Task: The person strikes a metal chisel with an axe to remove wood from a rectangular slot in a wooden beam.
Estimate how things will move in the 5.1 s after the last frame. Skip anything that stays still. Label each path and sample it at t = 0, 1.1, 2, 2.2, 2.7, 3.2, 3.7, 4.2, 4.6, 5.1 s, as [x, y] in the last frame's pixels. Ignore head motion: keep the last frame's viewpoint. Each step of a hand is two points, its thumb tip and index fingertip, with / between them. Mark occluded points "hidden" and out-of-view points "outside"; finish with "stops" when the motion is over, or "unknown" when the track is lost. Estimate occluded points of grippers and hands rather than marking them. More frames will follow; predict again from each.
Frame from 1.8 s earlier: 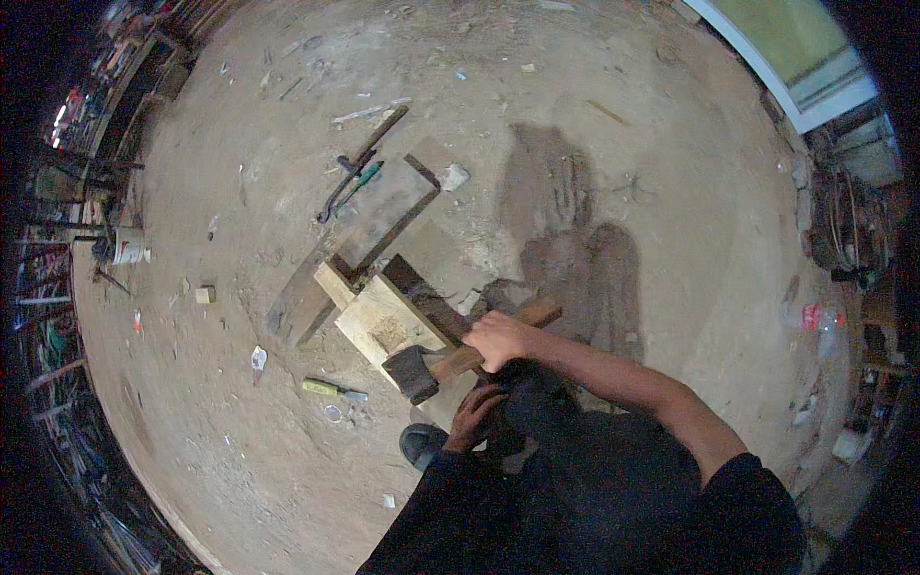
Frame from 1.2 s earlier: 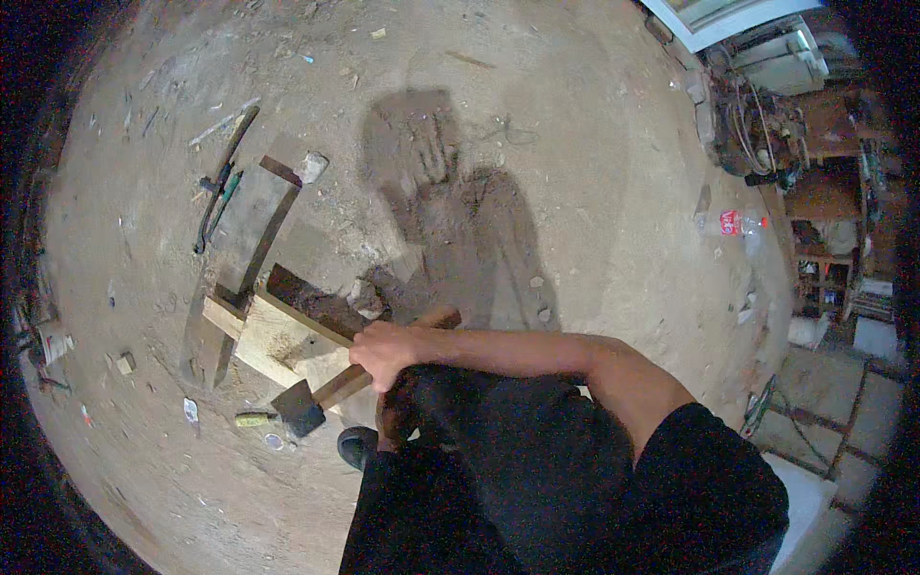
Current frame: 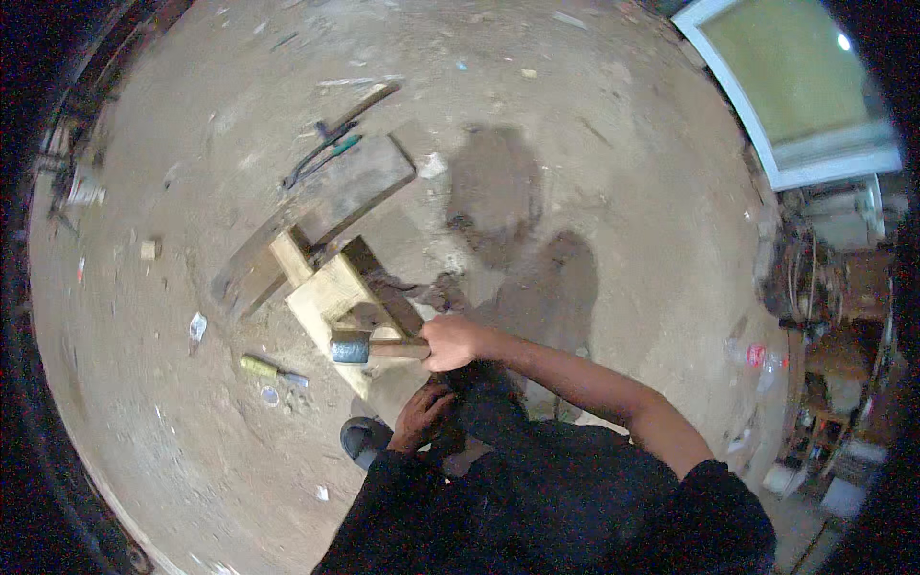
axe with wooden handle: [385, 348] [407, 345] [424, 350] [409, 329] [410, 311] [403, 294] [402, 295] [413, 278] [413, 280] [394, 290]
left hand: [446, 413]/[452, 393] [452, 408]/[459, 385] [455, 401]/[463, 384] stops
right hand: [433, 367]/[427, 351] [442, 371]/[441, 359] [446, 374]/[448, 366] [448, 354]/[448, 348] [437, 341]/[444, 330] [419, 314]/[426, 304] [420, 311]/[422, 293] [428, 310]/[437, 300] [423, 305]/[427, 290] [408, 317]/[418, 300]

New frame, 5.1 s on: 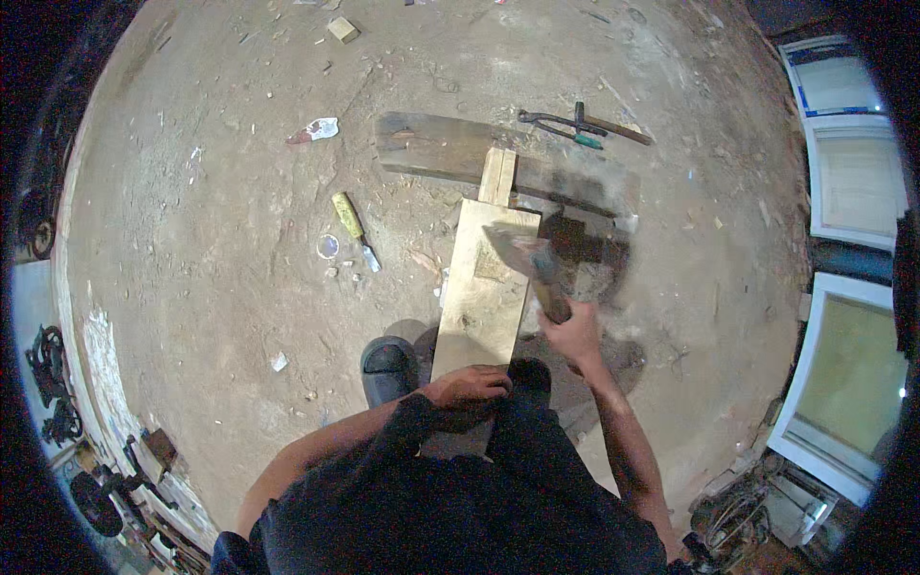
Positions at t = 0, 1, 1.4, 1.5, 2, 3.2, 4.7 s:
axe with wooden handle: [546, 282] [555, 287] [555, 291] [557, 292] [550, 290] [529, 299] [537, 288]
right hand: [539, 311]/[552, 305] [539, 315]/[553, 314] [545, 315]/[554, 305] [545, 319]/[554, 310] [542, 318]/[555, 320] [525, 325]/[536, 316] [535, 324]/[548, 312]

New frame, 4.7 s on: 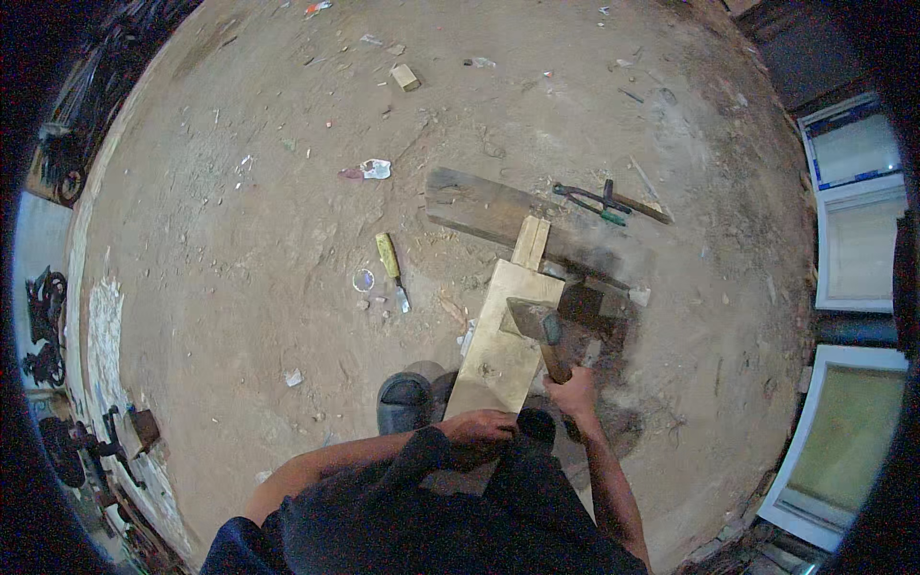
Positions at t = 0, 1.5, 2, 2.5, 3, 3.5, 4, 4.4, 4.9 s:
axe with wooden handle: [552, 348] [552, 357] [580, 351] [559, 360] [559, 357] [566, 355] [550, 352] stops
right hand: [546, 381]/[559, 372] [544, 380]/[557, 372] [565, 375]/[575, 371] [544, 383]/[553, 382] [547, 376]/[560, 375] [547, 374]/[559, 375] [537, 374]/[554, 367] [537, 376]/[550, 371] [543, 386]/[557, 384]

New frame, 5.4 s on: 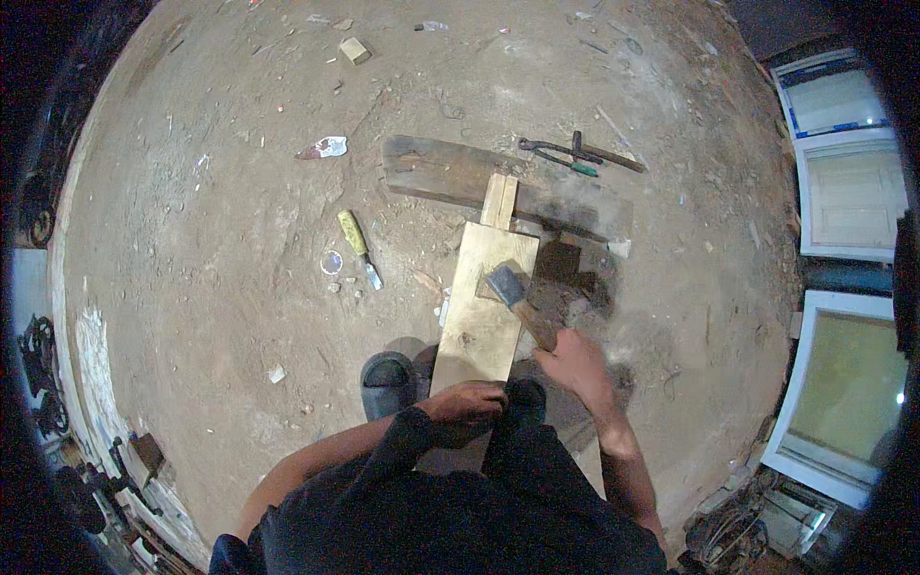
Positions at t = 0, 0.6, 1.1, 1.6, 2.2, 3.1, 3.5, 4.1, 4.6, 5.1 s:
axe with wooden handle: [526, 312] [536, 309] [524, 315] [530, 303] [536, 315] [534, 306] [519, 312] [545, 298] [542, 314] [550, 311]
right hand: [537, 355]/[554, 351] [545, 349]/[558, 342] [520, 343]/[533, 336] [524, 336]/[532, 340] [541, 353]/[557, 354] [537, 341]/[551, 333] [517, 336]/[533, 331] [542, 344]/[551, 336] [533, 340]/[546, 331] [546, 352]/[555, 342]

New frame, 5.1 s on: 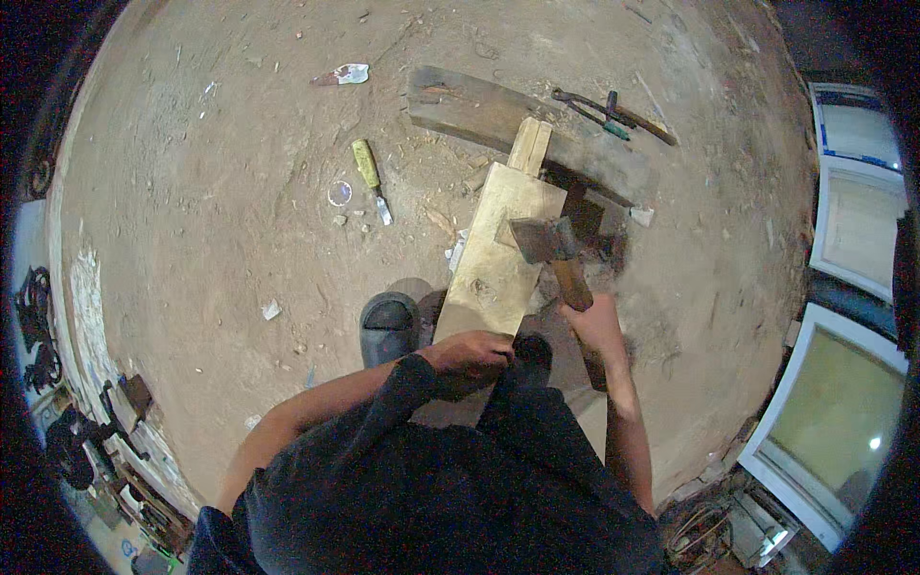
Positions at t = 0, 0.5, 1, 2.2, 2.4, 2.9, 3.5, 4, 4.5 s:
axe with wooden handle: [566, 267] [566, 253] [553, 261] [560, 261] [576, 258] [546, 258] [546, 254] [582, 250] [596, 238]
right hand: [558, 309]/[568, 300] [554, 282]/[564, 268] [548, 279]/[552, 290] [550, 302]/[559, 288] [563, 289]/[574, 279] [545, 287]/[557, 279] [547, 271]/[557, 284] [563, 269]/[566, 273] [571, 266]/[575, 262]

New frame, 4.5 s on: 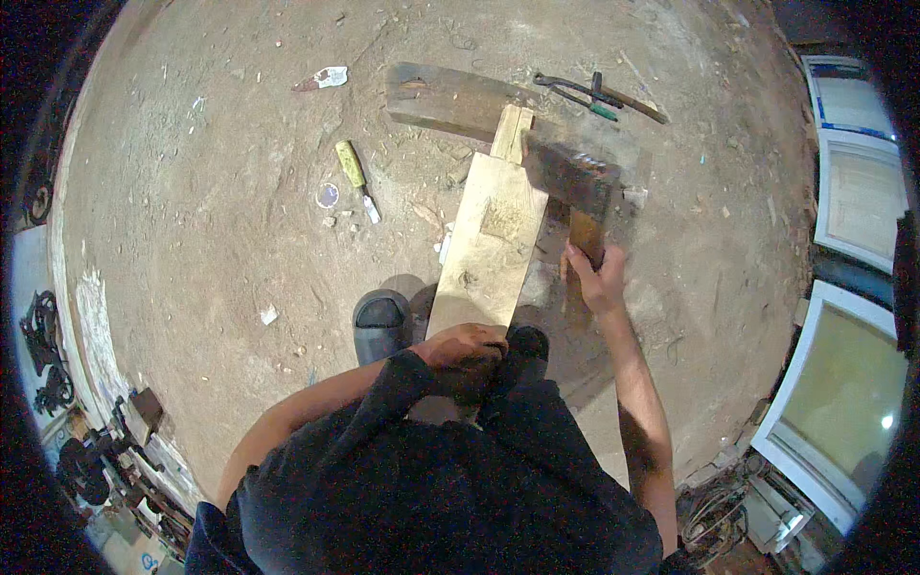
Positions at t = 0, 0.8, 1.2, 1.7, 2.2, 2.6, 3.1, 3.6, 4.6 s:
axe with wooden handle: [585, 223] [542, 248] [573, 226] [539, 247] [543, 251] [591, 232] [547, 250] [562, 240] [551, 251]
right hand: [560, 253]/[565, 248] [535, 271]/[550, 260] [553, 260]/[565, 258] [537, 287]/[550, 279] [549, 297]/[565, 290] [556, 263]/[564, 258] [542, 290]/[549, 287] [560, 287]/[567, 285] [551, 289]/[563, 292]

